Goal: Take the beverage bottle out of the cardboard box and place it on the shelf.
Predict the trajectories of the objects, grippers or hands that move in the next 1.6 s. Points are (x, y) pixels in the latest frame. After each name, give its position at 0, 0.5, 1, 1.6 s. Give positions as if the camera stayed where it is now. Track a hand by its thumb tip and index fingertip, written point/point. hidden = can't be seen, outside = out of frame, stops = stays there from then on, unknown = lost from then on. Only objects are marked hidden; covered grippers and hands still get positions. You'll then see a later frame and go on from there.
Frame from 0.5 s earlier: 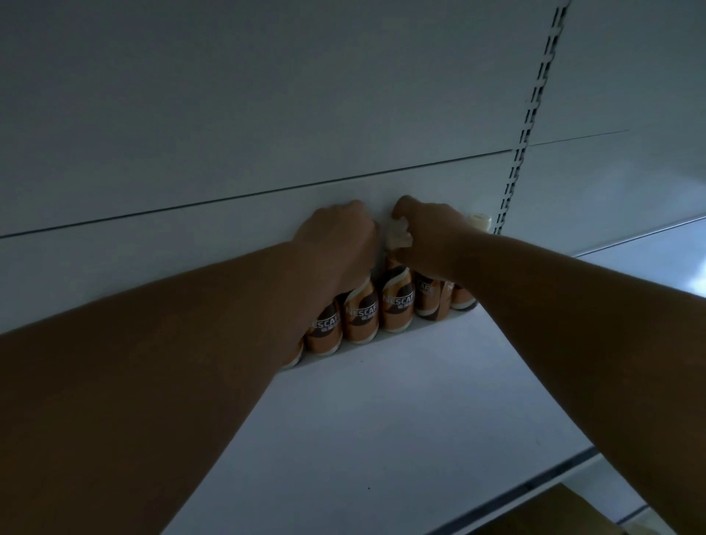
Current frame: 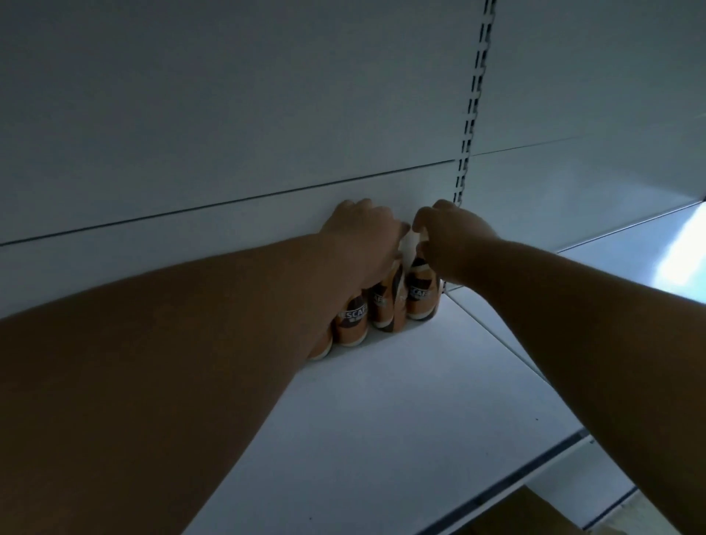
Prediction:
left hand: (392, 244)/(406, 222) (412, 241)/(400, 234) (398, 245)/(388, 235) (397, 244)/(385, 230)
right hand: (424, 246)/(415, 223) (437, 245)/(428, 231) (424, 241)/(421, 225) (411, 237)/(403, 224)

